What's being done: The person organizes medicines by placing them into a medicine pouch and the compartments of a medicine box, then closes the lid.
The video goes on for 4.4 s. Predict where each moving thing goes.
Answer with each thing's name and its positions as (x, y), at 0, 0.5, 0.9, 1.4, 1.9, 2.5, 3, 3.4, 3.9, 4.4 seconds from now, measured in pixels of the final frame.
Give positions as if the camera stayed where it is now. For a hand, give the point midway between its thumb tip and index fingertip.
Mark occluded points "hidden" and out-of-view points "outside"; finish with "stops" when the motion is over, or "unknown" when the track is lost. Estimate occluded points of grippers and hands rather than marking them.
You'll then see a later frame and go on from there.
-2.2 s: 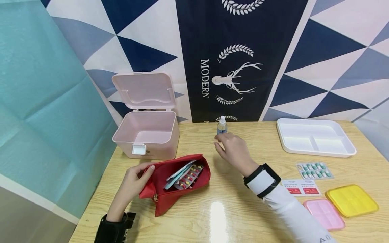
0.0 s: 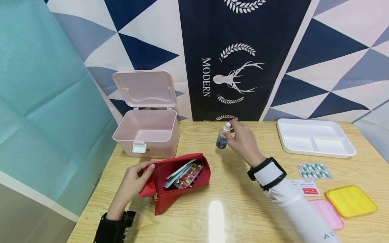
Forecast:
small spray bottle with blue label: (223, 137) (221, 152) (208, 166) (186, 178) (172, 185) (173, 183) (175, 183) (175, 183) (185, 170) (185, 170)
right hand: (232, 130) (231, 145) (218, 159) (195, 173) (184, 180) (185, 176) (190, 171) (192, 172) (208, 155) (205, 154)

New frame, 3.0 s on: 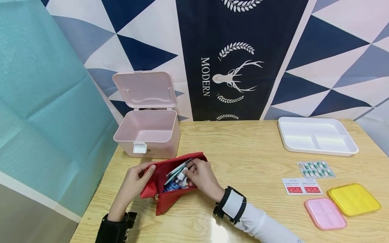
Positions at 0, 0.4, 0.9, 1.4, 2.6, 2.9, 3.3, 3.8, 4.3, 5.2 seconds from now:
red zippered pouch: (174, 180) (174, 180) (175, 181) (176, 178) (187, 168) stops
small spray bottle with blue label: (176, 183) (176, 183) (190, 177) stops
right hand: (190, 170) (192, 172) (208, 155) (205, 153) (221, 144) (220, 144) (216, 137) (215, 139) (217, 138) (222, 145)

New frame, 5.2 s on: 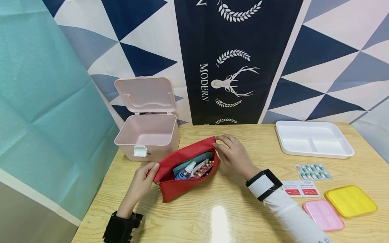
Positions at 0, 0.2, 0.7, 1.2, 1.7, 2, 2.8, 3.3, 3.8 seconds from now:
left hand: (166, 168) (166, 168) (165, 169) (163, 174) (164, 175) (164, 174) (167, 181) stops
right hand: (221, 148) (219, 149) (198, 169) (175, 186) (169, 187) (171, 186) (171, 183) (173, 182) (180, 177)

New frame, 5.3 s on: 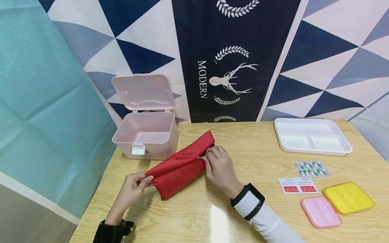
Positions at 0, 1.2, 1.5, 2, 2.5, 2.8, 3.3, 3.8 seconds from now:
left hand: (162, 177) (160, 176) (160, 177) (160, 177) (160, 177) (160, 177) (170, 184) (174, 184)
right hand: (210, 158) (222, 149) (224, 147) (224, 146) (225, 148) (224, 147) (215, 153) (214, 161)

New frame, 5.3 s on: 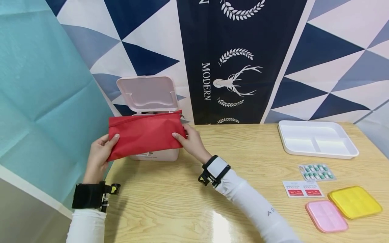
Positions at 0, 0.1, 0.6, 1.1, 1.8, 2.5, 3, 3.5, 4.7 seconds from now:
red zippered pouch: (146, 134) (144, 133) (137, 127) (136, 123) (135, 123) (143, 130) (149, 132) (148, 133) (151, 134)
left hand: (125, 134) (121, 131) (111, 121) (109, 115) (109, 114) (126, 123) (140, 127) (152, 127) (154, 131)
right hand: (181, 131) (179, 131) (171, 134) (172, 134) (174, 135) (174, 136) (174, 136) (174, 136) (178, 136)

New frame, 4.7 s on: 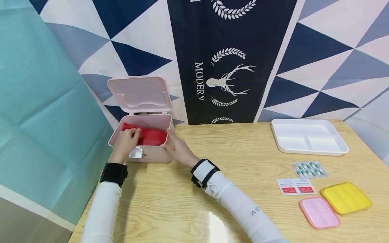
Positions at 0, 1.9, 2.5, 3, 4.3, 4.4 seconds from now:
white divided tray: (309, 137) (304, 137) (303, 136) (288, 139) (253, 151) (249, 152)
left hand: (147, 132) (267, 139) (284, 140) (274, 140) unknown
right hand: (171, 137) (330, 143) unknown

